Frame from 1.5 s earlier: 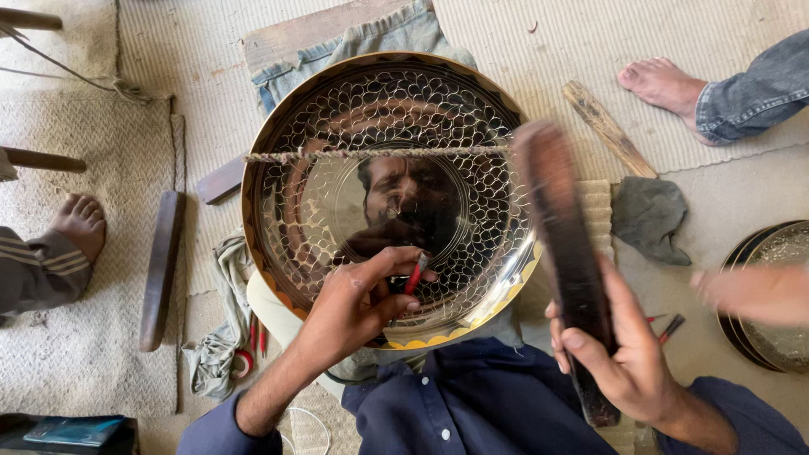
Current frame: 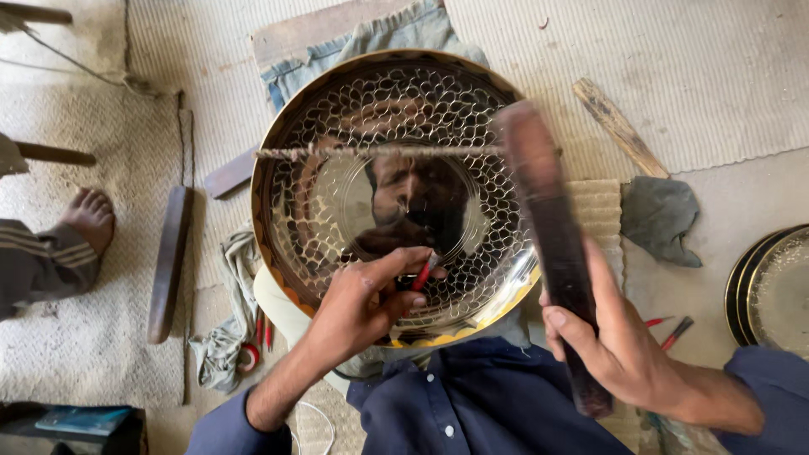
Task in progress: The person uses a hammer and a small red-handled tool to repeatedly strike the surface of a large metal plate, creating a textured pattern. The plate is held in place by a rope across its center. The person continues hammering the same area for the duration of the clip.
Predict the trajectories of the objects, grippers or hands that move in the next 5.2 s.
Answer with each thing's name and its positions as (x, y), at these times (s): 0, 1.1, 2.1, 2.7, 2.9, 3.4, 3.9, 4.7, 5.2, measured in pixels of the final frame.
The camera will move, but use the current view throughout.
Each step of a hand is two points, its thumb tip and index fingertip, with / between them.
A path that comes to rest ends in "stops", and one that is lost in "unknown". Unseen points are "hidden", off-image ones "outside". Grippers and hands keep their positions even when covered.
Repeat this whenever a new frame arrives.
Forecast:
dark wooden mallet stick: (559, 259) (531, 276) (506, 286) (525, 296) (544, 288) (556, 277) (532, 281) (523, 277) (553, 269)
right hand: (549, 307)/(560, 226) (544, 325)/(549, 250) (533, 350)/(531, 273) (545, 350)/(557, 280) (551, 336)/(563, 262) (539, 338)/(541, 288) (539, 336)/(556, 258) (544, 325)/(545, 254) (548, 329)/(558, 254)

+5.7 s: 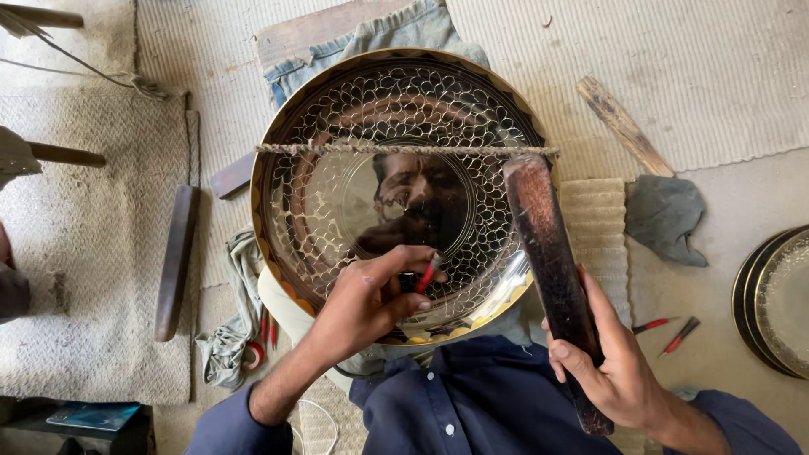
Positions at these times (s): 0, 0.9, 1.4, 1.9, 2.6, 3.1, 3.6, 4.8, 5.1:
dark wooden mallet stick: (559, 288) (513, 293) (513, 292) (519, 290) (517, 302) (538, 280) (583, 243) (540, 246) (547, 238)
small red-handled punch: (426, 277) (437, 281) (436, 278) (432, 279) (428, 280) (403, 255) (402, 262) (417, 266) (418, 267)
left hand: (427, 305)/(431, 251) (432, 307)/(446, 259) (428, 305)/(442, 257) (429, 302)/(443, 254) (423, 305)/(437, 257) (408, 274)/(411, 230) (413, 284)/(399, 238) (420, 283)/(415, 246) (422, 284)/(416, 244)
right hand: (558, 343)/(572, 265) (551, 325)/(556, 256) (538, 344)/(538, 274) (539, 337)/(537, 265) (545, 348)/(540, 282) (546, 335)/(561, 262) (549, 296)/(574, 265) (572, 284)/(542, 224) (569, 280)/(559, 197)

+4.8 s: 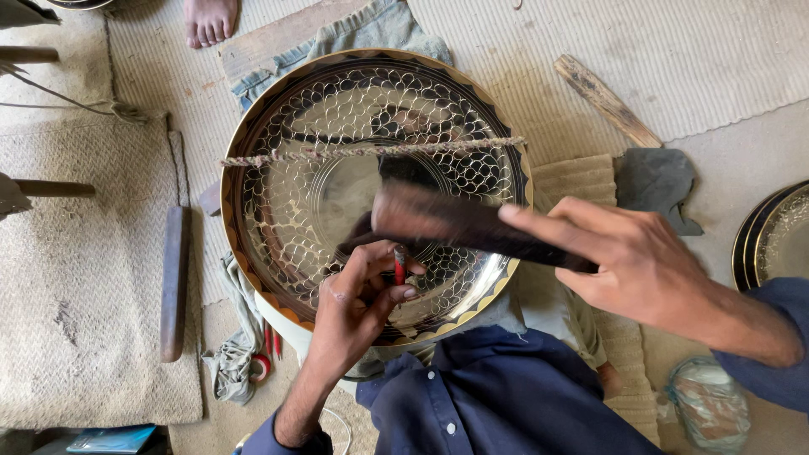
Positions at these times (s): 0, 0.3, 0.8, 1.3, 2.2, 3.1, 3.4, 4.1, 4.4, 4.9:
dark wooden mallet stick: (518, 235) (524, 227) (529, 250) (524, 248) (523, 237) (523, 239) (524, 219) (536, 254) (535, 241) (540, 245)
left hand: (404, 284)/(395, 248) (407, 286)/(396, 246) (411, 289)/(403, 259) (408, 287)/(402, 248) (405, 286)/(405, 249) (409, 288)/(408, 251) (411, 292)/(409, 253) (407, 292)/(414, 266) (404, 293)/(408, 259) (408, 288)/(404, 249)
right hand: (557, 270)/(515, 213) (553, 266)/(529, 185) (564, 266)/(502, 224) (555, 274)/(521, 205) (544, 267)/(526, 191) (556, 266)/(517, 198) (550, 258)/(536, 171) (573, 265)/(509, 225) (552, 285)/(534, 196) (572, 254)/(530, 214)

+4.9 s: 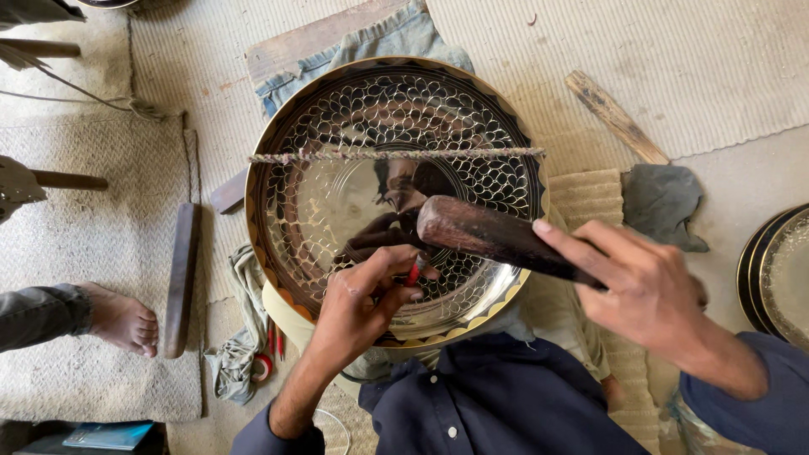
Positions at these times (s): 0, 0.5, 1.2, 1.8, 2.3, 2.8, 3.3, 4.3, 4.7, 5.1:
dark wooden mallet stick: (550, 253) (538, 251) (563, 204) (531, 248) (531, 234) (544, 225) (547, 260) (557, 227) (602, 252) (606, 226)
small red-handled punch: (415, 272) (410, 266) (413, 265) (412, 268) (412, 271) (417, 270) (415, 277) (412, 273) (384, 258) (382, 261)
left hand: (419, 290)/(417, 251) (414, 285)/(409, 249) (413, 288)/(409, 250) (416, 285)/(414, 248) (413, 290)/(413, 256) (417, 290)/(418, 259) (416, 292)/(417, 268) (412, 291)/(412, 257) (395, 276)/(382, 241) (398, 272)/(378, 242)
right hand: (581, 263)/(542, 222) (556, 270)/(533, 217) (562, 258)/(577, 166) (566, 270)/(520, 209) (563, 275)/(540, 191) (565, 265)/(558, 178) (575, 275)/(521, 215) (567, 272)/(568, 192) (559, 279)/(590, 246) (555, 279)/(586, 255)

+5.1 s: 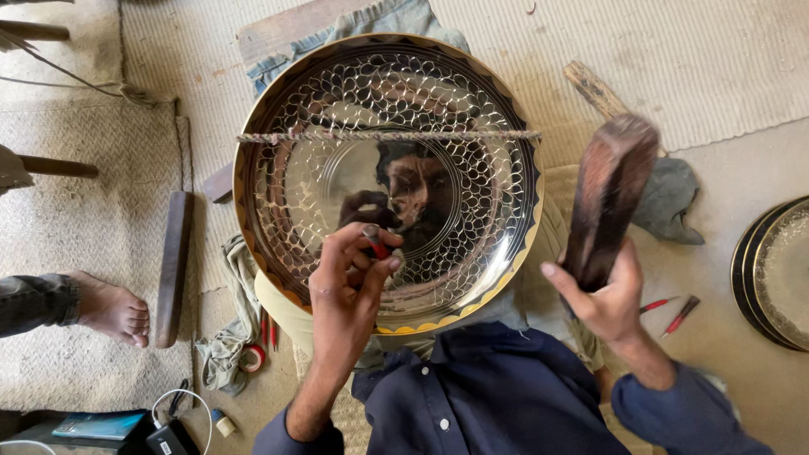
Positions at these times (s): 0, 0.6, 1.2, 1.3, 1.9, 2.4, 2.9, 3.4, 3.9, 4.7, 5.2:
dark wooden mallet stick: (604, 215) (587, 173) (513, 203) (510, 205) (525, 213) (529, 220) (529, 208) (534, 218) (525, 224) (551, 167) (541, 227)
small red-handled punch: (378, 246) (393, 250) (396, 246) (395, 245) (396, 249) (398, 251) (396, 247) (397, 251) (399, 252) (403, 247) (400, 255)
left hand: (394, 258)/(374, 227) (403, 262)/(389, 231) (400, 258)/(389, 226) (403, 261)/(391, 228) (404, 258)/(394, 235) (404, 263)/(396, 233) (402, 260)/(394, 237) (405, 264)/(396, 236) (404, 265)/(396, 242) (404, 264)/(400, 228) (404, 267)/(402, 243)
right hand: (552, 268)/(583, 244) (563, 239)/(609, 169) (541, 223)/(510, 165) (538, 227)/(502, 173) (566, 223)/(493, 192) (566, 231)/(492, 189) (558, 214)/(497, 179) (567, 227)/(492, 192) (549, 233)/(501, 192) (561, 231)/(559, 135) (572, 223)/(501, 204)

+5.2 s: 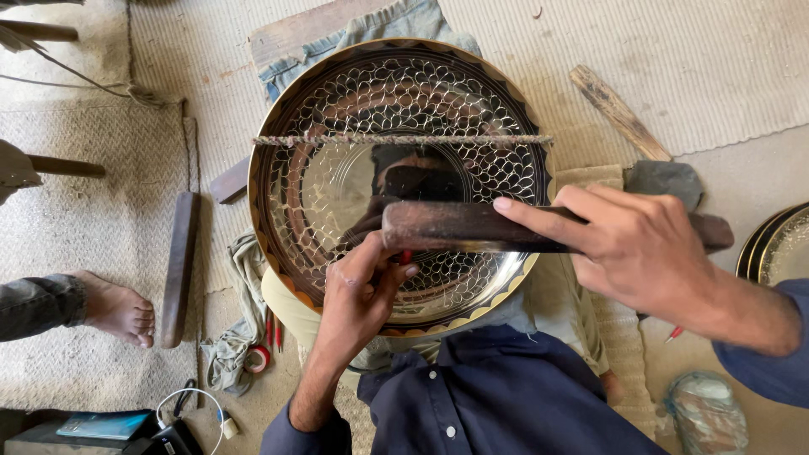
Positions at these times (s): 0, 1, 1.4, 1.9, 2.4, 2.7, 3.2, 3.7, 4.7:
dark wooden mallet stick: (546, 229) (621, 215) (704, 147) (535, 204) (538, 179) (532, 186) (547, 233) (539, 214) (600, 157)
small red-handled punch: (406, 255) (414, 252) (416, 252) (415, 247) (417, 249) (419, 249) (419, 256) (422, 252) (418, 249)
left hand: (409, 268)/(407, 243) (422, 269)/(412, 231) (424, 270)/(414, 234) (421, 266)/(413, 232) (423, 268)/(415, 230) (422, 269)/(416, 229) (426, 271)/(419, 240) (423, 276)/(420, 237) (421, 270)/(414, 234)
right hand: (577, 225)/(507, 205) (581, 267)/(619, 210) (604, 238)/(676, 156) (568, 234)/(534, 163) (564, 239)/(557, 146) (566, 228)/(547, 152) (580, 246)/(513, 205) (576, 260)/(549, 180) (587, 234)/(619, 140)

